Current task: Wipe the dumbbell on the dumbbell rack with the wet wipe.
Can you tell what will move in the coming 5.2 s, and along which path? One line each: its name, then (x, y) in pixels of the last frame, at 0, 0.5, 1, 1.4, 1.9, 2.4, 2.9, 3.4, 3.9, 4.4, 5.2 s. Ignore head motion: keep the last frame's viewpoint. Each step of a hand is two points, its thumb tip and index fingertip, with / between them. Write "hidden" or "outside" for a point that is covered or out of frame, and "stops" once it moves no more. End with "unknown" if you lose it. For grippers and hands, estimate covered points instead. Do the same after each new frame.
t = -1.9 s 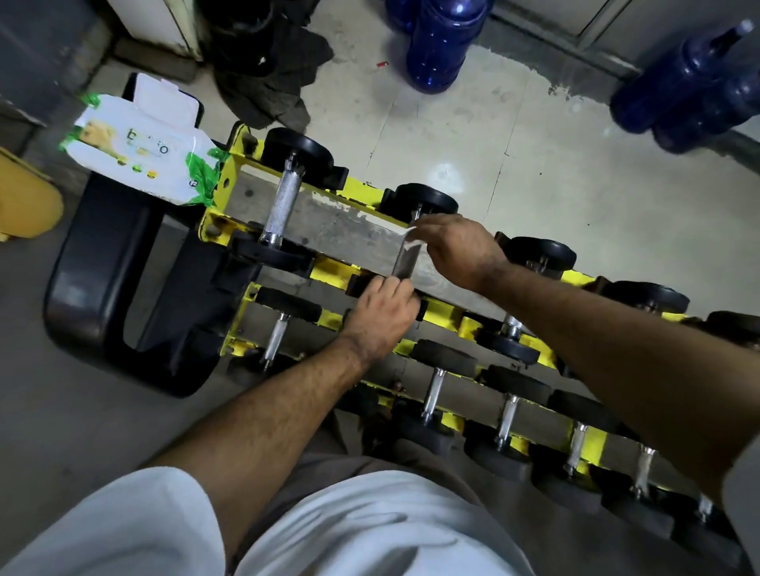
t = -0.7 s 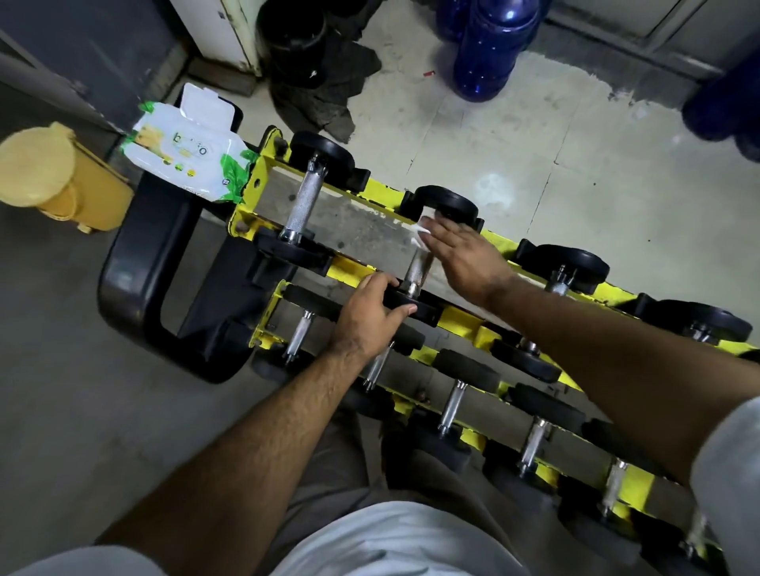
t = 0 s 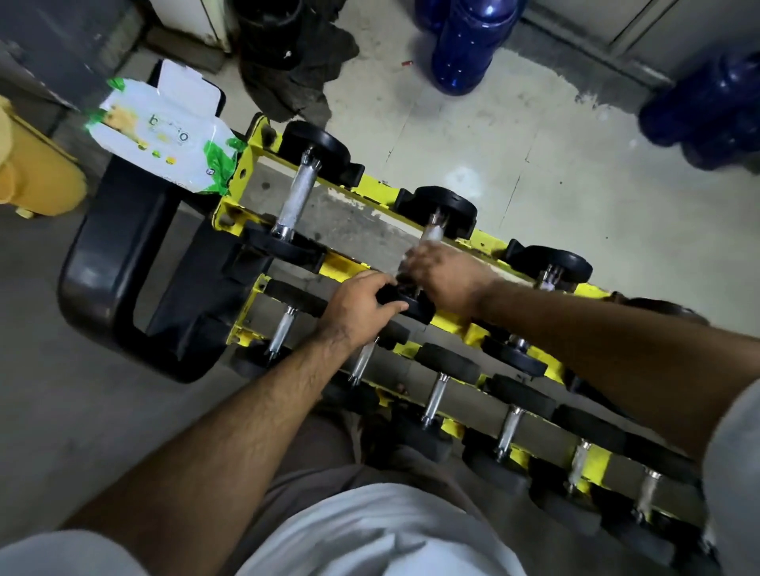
white wet wipe: (405, 268) (420, 229) (424, 225) (407, 268) (421, 224) (404, 273) (524, 307) (555, 313) (528, 296) (537, 282) (517, 320)
left hand: (406, 303)/(395, 282) (410, 300)/(393, 284) (415, 300)/(398, 284) (408, 301)/(391, 283) (407, 301)/(390, 283) (406, 299)/(397, 291) (504, 339)/(485, 329) (559, 375)/(533, 355) (540, 365)/(521, 343) (532, 365)/(516, 346) (534, 366)/(515, 346)
right hand: (424, 284)/(403, 275) (446, 247)/(413, 232) (431, 250)/(419, 233) (419, 291)/(402, 286) (441, 253)/(416, 233) (426, 289)/(408, 282) (545, 312)/(519, 303) (572, 328)/(553, 311) (541, 325)/(523, 303) (555, 307)/(535, 283) (535, 349)/(511, 334)

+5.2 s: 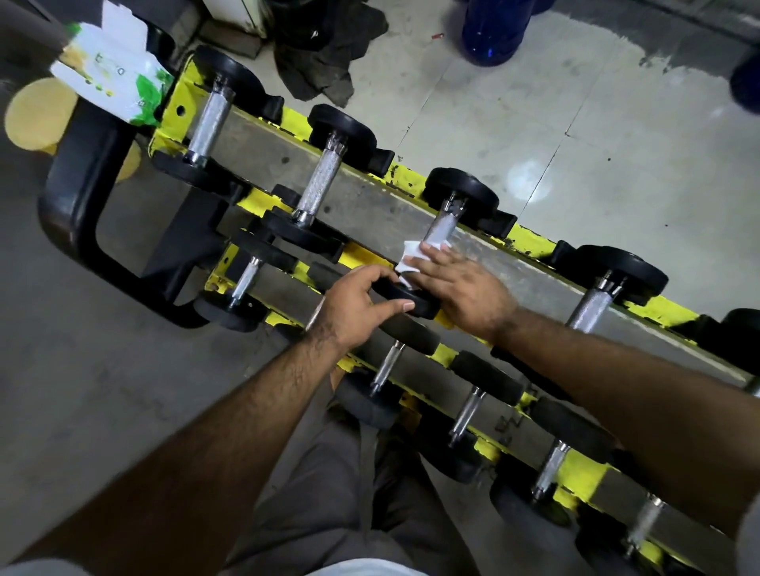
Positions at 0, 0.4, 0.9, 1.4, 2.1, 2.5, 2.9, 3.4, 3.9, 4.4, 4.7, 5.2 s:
white wet wipe: (411, 257) (413, 258) (415, 268) (436, 218) (439, 219) hidden hidden hidden (429, 258) (444, 230) (437, 243) (418, 242)
black dumbbell with chrome handle: (435, 240) (442, 241) (444, 243) (440, 250) (440, 255) (450, 255) (452, 255) (456, 249) (452, 253) (448, 256) (450, 254) (443, 252)
left hand: (413, 305)/(398, 283) (422, 309)/(406, 287) (431, 309)/(416, 286) (408, 302)/(405, 284) (406, 302)/(402, 281) (419, 305)/(408, 286) (423, 307)/(405, 283) (424, 308)/(406, 285) (423, 306)/(406, 286) (422, 306)/(404, 284) (418, 306)/(402, 284) (395, 311)/(400, 275)
right hand: (429, 291)/(406, 273) (437, 285)/(410, 265) (433, 309)/(410, 278) (446, 257)/(430, 219) (437, 249)/(430, 231) (429, 272)/(434, 264) (438, 272)/(429, 268) (429, 295)/(430, 280) (430, 279)/(419, 258) (449, 253)/(437, 231) (442, 263)/(428, 250) (432, 248)/(418, 225)

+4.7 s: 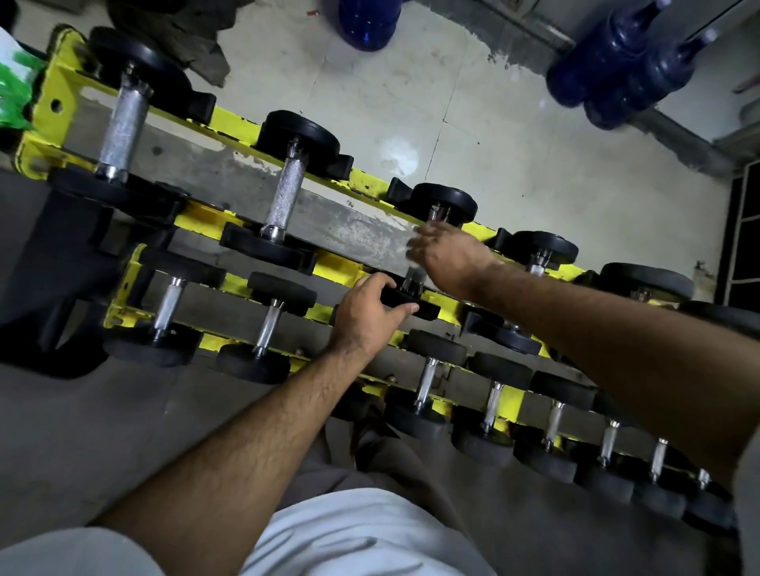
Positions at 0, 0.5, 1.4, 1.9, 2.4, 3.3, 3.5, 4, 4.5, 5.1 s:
white wet wipe: (413, 243) (408, 247) (430, 229) (430, 221) (410, 235) (404, 262) (409, 252) (421, 227) (416, 237) (409, 249)
black dumbbell with chrome handle: (425, 252) (415, 250) (411, 243) (410, 246) (412, 247) (422, 250) (424, 249) (424, 256) (425, 255) (421, 250)
left hand: (417, 305)/(394, 287) (392, 313)/(386, 279) (396, 318)/(415, 304) (397, 323)/(417, 303) (420, 305)/(406, 284) (407, 301)/(391, 282) (412, 303)/(396, 285) (418, 302)/(401, 287) (421, 303)/(404, 287) (405, 301)/(391, 281)
right hand: (422, 262)/(403, 251) (424, 252)/(405, 231) (450, 228)/(425, 217) (448, 231)/(429, 222) (434, 258)/(408, 241) (419, 273)/(403, 266) (414, 283)/(405, 281) (434, 246)/(416, 226) (427, 251)/(412, 232) (425, 276)/(401, 253)

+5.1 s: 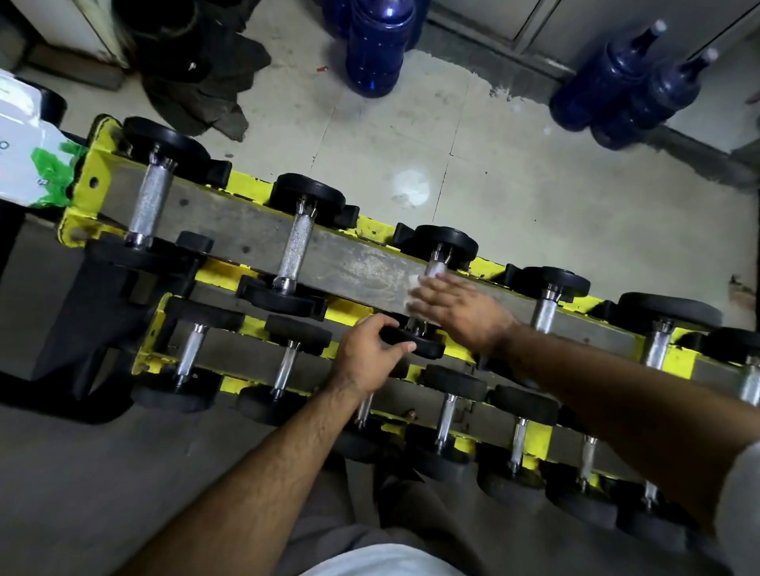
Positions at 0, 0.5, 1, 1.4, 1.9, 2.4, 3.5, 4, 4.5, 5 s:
white wet wipe: (417, 292) (418, 284) (426, 277) (475, 315) (555, 362) (585, 352) (539, 312) (526, 346) (535, 321) (540, 330)
black dumbbell with chrome handle: (540, 324) (540, 324) (540, 324) (540, 324) (540, 324) (541, 327) (525, 326) (532, 319) (532, 326) (536, 326)
left hand: (414, 345)/(399, 325) (413, 344)/(409, 327) (429, 345)/(416, 331) (466, 358)/(452, 341) (535, 403)/(523, 388) (586, 394)/(559, 375) (563, 384)/(537, 368) (564, 388)/(543, 372) (567, 385)/(544, 369) (550, 384)/(531, 366)
right hand: (434, 318)/(409, 296) (432, 313)/(409, 292) (443, 304)/(418, 291) (496, 317)/(472, 310) (574, 370)/(553, 361) (604, 360)/(584, 343) (564, 328)/(537, 305) (550, 366)/(525, 354) (548, 343)/(529, 322) (563, 347)/(533, 320)

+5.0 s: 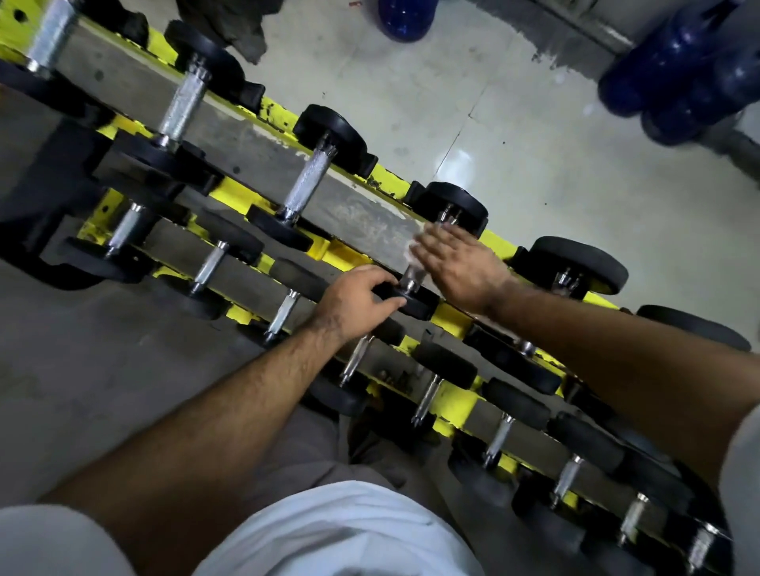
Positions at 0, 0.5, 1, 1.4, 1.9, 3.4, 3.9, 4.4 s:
left hand: (401, 298)/(393, 279) (417, 306)/(401, 286) (408, 301)/(400, 282) (408, 302)/(397, 285) (408, 300)/(398, 283) (395, 302)/(391, 277) (388, 306)/(392, 281) (392, 308)/(394, 287)
right hand: (432, 266)/(416, 238) (428, 260)/(429, 249) (413, 287)/(412, 284) (422, 272)/(413, 267) (418, 269)/(418, 238) (416, 268)/(405, 261) (433, 238)/(421, 235) (441, 237)/(428, 235)

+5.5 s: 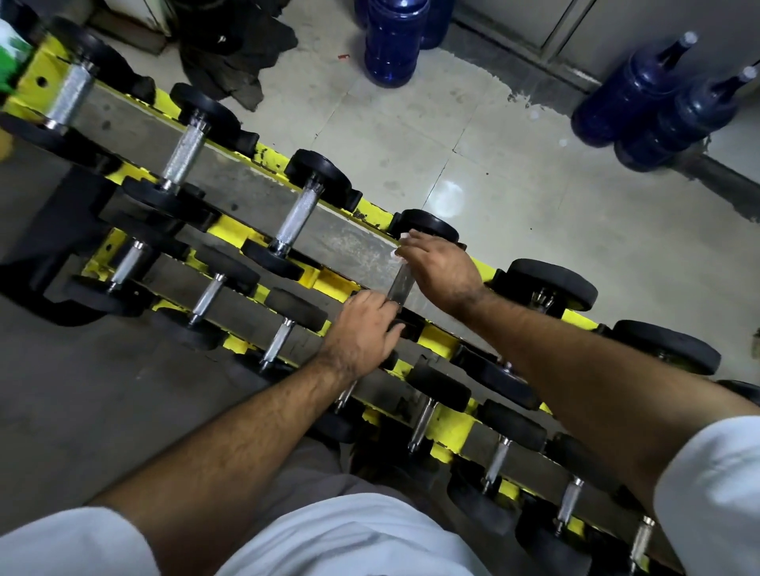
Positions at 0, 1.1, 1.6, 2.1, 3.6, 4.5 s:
white wet wipe: (401, 246) hidden hidden hidden (396, 309) (529, 354)
black dumbbell with chrome handle: (405, 276) (406, 272) (405, 273) (405, 272) (403, 270) (435, 297)
left hand: (405, 326)/(393, 309) (402, 324)/(385, 309) (406, 326)/(389, 311) (406, 325)/(390, 312) (389, 317)/(376, 304) (509, 380)/(499, 366)
right hand: (413, 262)/(402, 251) (414, 294)/(403, 288) (413, 277)/(412, 274) (406, 277)/(407, 259) (406, 314)/(394, 314) (546, 364)/(528, 350)

